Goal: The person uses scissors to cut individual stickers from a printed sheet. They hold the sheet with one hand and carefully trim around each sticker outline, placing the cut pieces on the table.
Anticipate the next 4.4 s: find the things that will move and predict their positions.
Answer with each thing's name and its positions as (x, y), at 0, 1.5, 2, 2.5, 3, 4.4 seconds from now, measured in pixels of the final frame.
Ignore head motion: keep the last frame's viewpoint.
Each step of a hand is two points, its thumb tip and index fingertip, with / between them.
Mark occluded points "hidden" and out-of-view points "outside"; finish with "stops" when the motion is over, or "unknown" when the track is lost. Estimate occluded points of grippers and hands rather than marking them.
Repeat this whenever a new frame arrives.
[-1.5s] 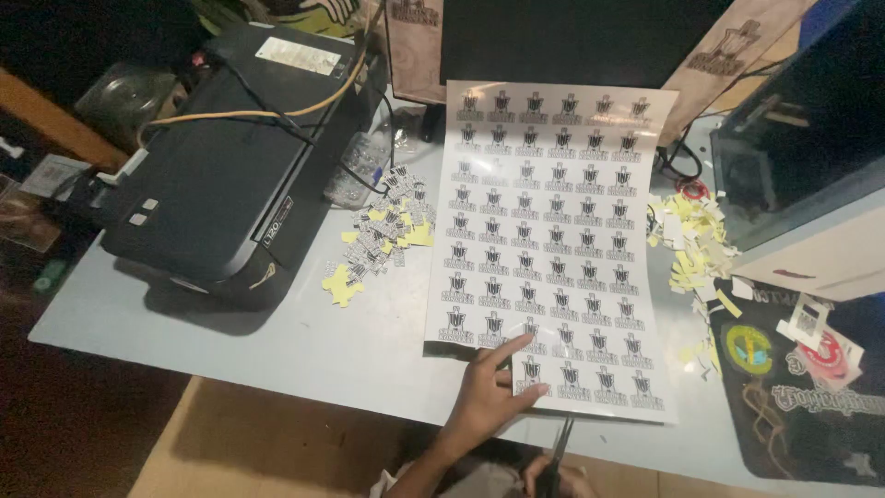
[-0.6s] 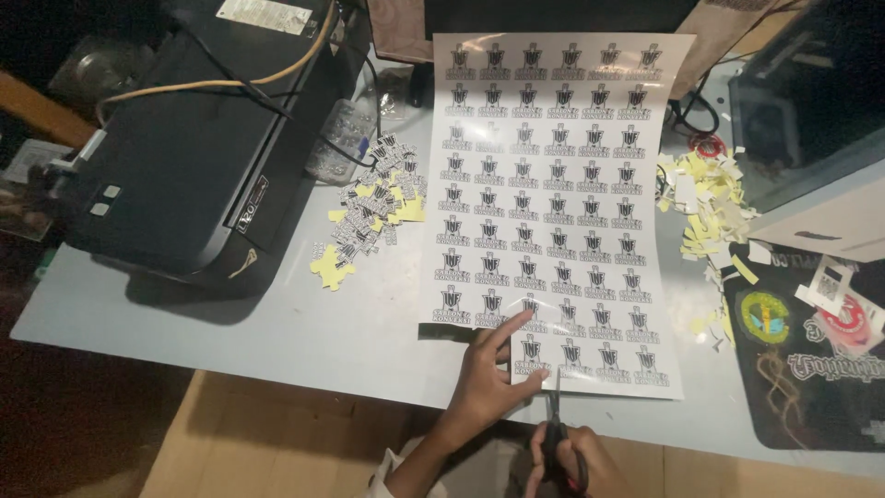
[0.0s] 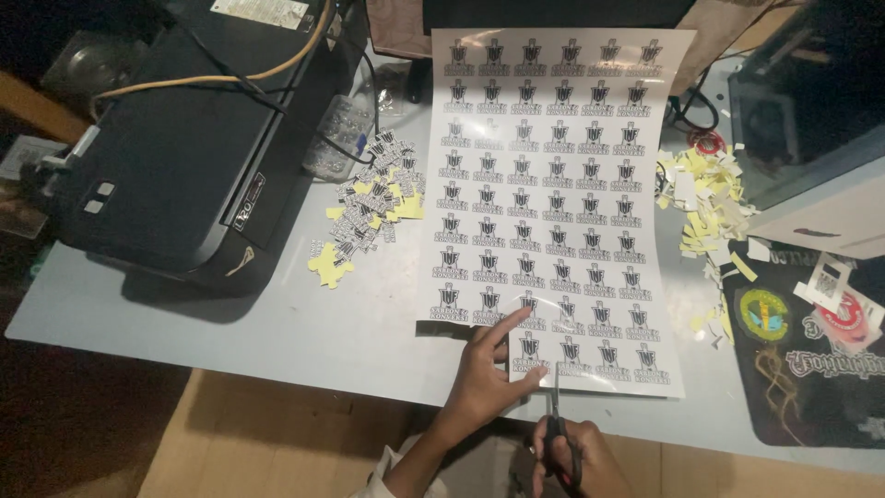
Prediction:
printed sticker sheet: (549, 205) (551, 213) (548, 212) (548, 215) (553, 218) (557, 222)
black-handled scissors: (556, 419) (556, 415) (557, 412) (558, 408) (559, 402) (562, 394)
right hand: (554, 435)/(537, 459) (554, 434)/(543, 451) (543, 429)/(546, 453) (549, 416)/(534, 447) (550, 410)/(534, 437) (549, 397)/(529, 437)

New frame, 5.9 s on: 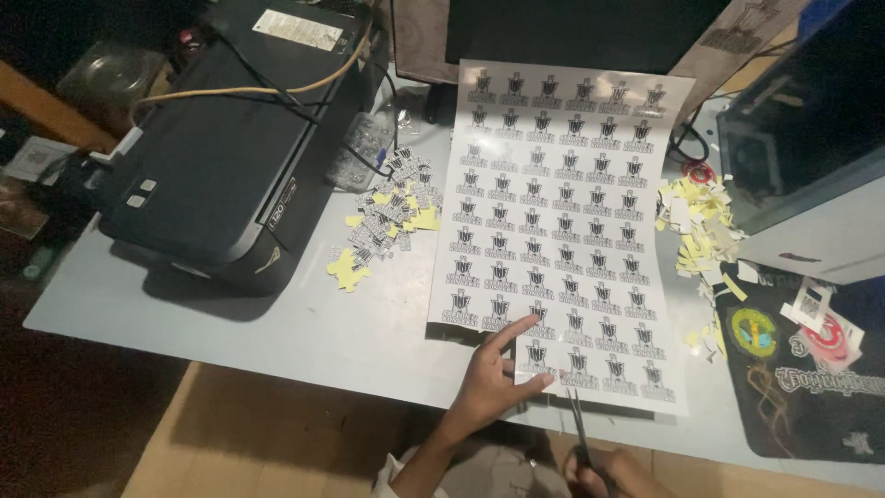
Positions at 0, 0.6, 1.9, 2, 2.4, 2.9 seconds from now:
black-handled scissors: (582, 447) (579, 398) (562, 380) stops
right hand: (575, 464)/(570, 487) (592, 381)/(568, 443) (546, 377)/(536, 451) (544, 377)/(535, 445) (540, 376)/(534, 422) (539, 377)/(534, 416)

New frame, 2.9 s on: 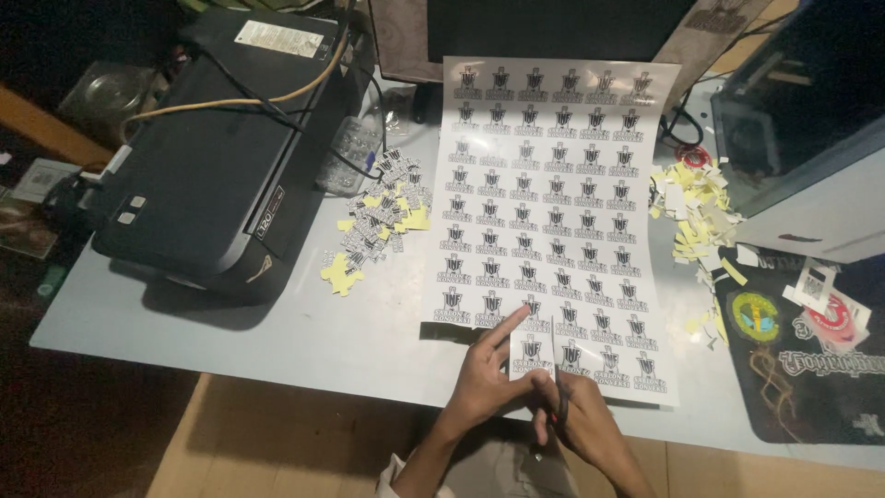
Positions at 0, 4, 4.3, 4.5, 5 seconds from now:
printed sticker sheet: (546, 225) (656, 375) (652, 369) (650, 367) (645, 360)
black-handled scissors: (557, 372) hidden hidden (762, 438) (513, 389)
left hand: (545, 375)/(527, 308) (458, 322)/(467, 311) (475, 333)/(466, 308) stops

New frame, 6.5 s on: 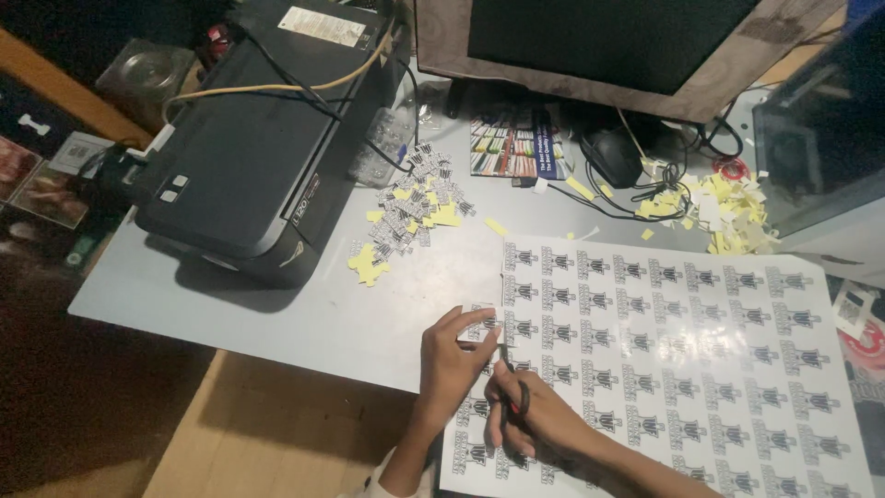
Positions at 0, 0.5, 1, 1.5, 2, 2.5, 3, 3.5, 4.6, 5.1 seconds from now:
printed sticker sheet: (654, 361) (651, 359) (651, 360) (649, 358) (647, 358) (647, 358) (652, 361) (665, 388) stops
black-handled scissors: (510, 372) (507, 373) (508, 368) (506, 366) (507, 359) (507, 353) (507, 348) (515, 340) (611, 379) (835, 160)
small cut-out logo sticker: hidden hidden hidden hidden hidden hidden hidden (470, 325) (430, 384) (644, 175)
left hand: (497, 328)/(496, 312) (493, 329)/(493, 310) (493, 331)/(493, 312) (494, 330)/(493, 310) (491, 332)/(490, 311) (492, 332)/(491, 310) (493, 332)/(492, 311) (490, 334)/(489, 312) (424, 387)/(421, 367) (629, 183)/(611, 174)
right hand: (494, 359)/(503, 412) (490, 367)/(495, 412) (493, 354)/(497, 408) (488, 363)/(500, 406) (491, 356)/(503, 407) (487, 349)/(497, 397) (487, 342)/(477, 376) (504, 337)/(513, 394) (588, 394)/(582, 367) (716, 182)/(708, 159)

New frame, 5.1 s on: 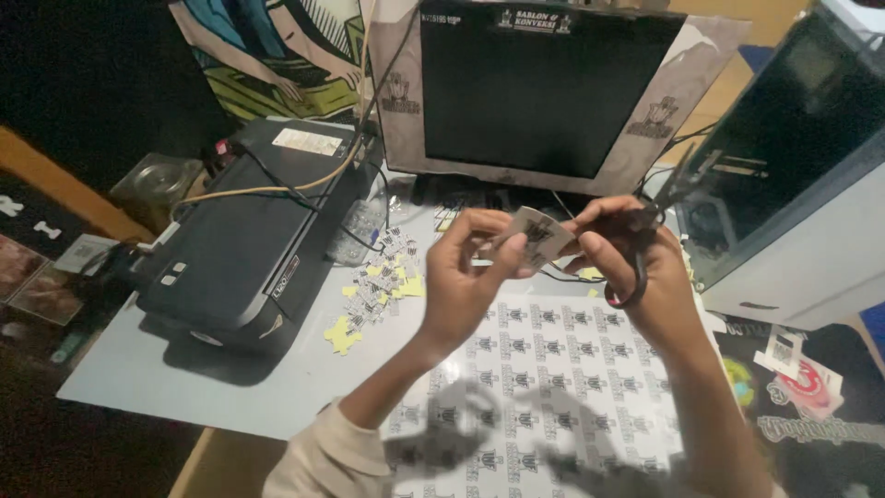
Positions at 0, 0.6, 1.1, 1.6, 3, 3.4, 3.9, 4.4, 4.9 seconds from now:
black-handled scissors: (647, 221) (624, 229) (562, 286) (556, 292) (554, 285) (549, 287) (537, 357) stops
small cut-out logo sticker: (534, 238) (549, 254) (522, 217) (531, 229) (536, 224) (536, 234) (520, 316) stops
left hand: (519, 243)/(511, 238) (546, 263)/(541, 217) (535, 230)/(535, 207) (542, 247)/(540, 220) (544, 248)/(531, 222) (546, 256)/(537, 226) (533, 329)/(529, 304) (534, 336)/(530, 312) (532, 337)/(529, 311)
right hand: (580, 239)/(578, 226) (567, 246)/(577, 234) (549, 300)/(515, 291) (547, 311)/(521, 328) (539, 315)/(533, 320) (531, 309)/(524, 328) (518, 365)/(515, 382) (523, 376)/(522, 394) (520, 379)/(523, 394)

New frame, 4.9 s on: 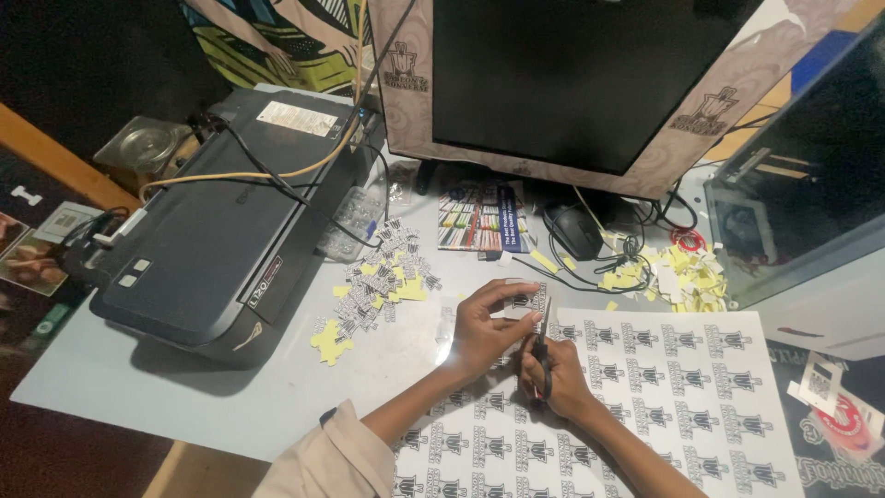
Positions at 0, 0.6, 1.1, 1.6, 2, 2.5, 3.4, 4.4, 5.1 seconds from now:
small cut-out logo sticker: (526, 302) (524, 301) (526, 303) (527, 305) (528, 306) (530, 309) (534, 318) (518, 282) (519, 299)
left hand: (538, 317)/(537, 290) (536, 314)/(535, 288) (538, 318)/(538, 291) (539, 318)/(538, 292) (540, 321)/(540, 293) (543, 325)/(544, 296) (547, 333)/(549, 305) (519, 296)/(517, 280) (530, 309)/(530, 295)
right hand: (523, 360)/(525, 375) (519, 355)/(524, 374) (524, 356)/(525, 375) (523, 355)/(517, 366) (524, 354)/(513, 365) (527, 354)/(506, 357) (535, 353)/(500, 341) (521, 345)/(527, 375) (523, 360)/(522, 376)

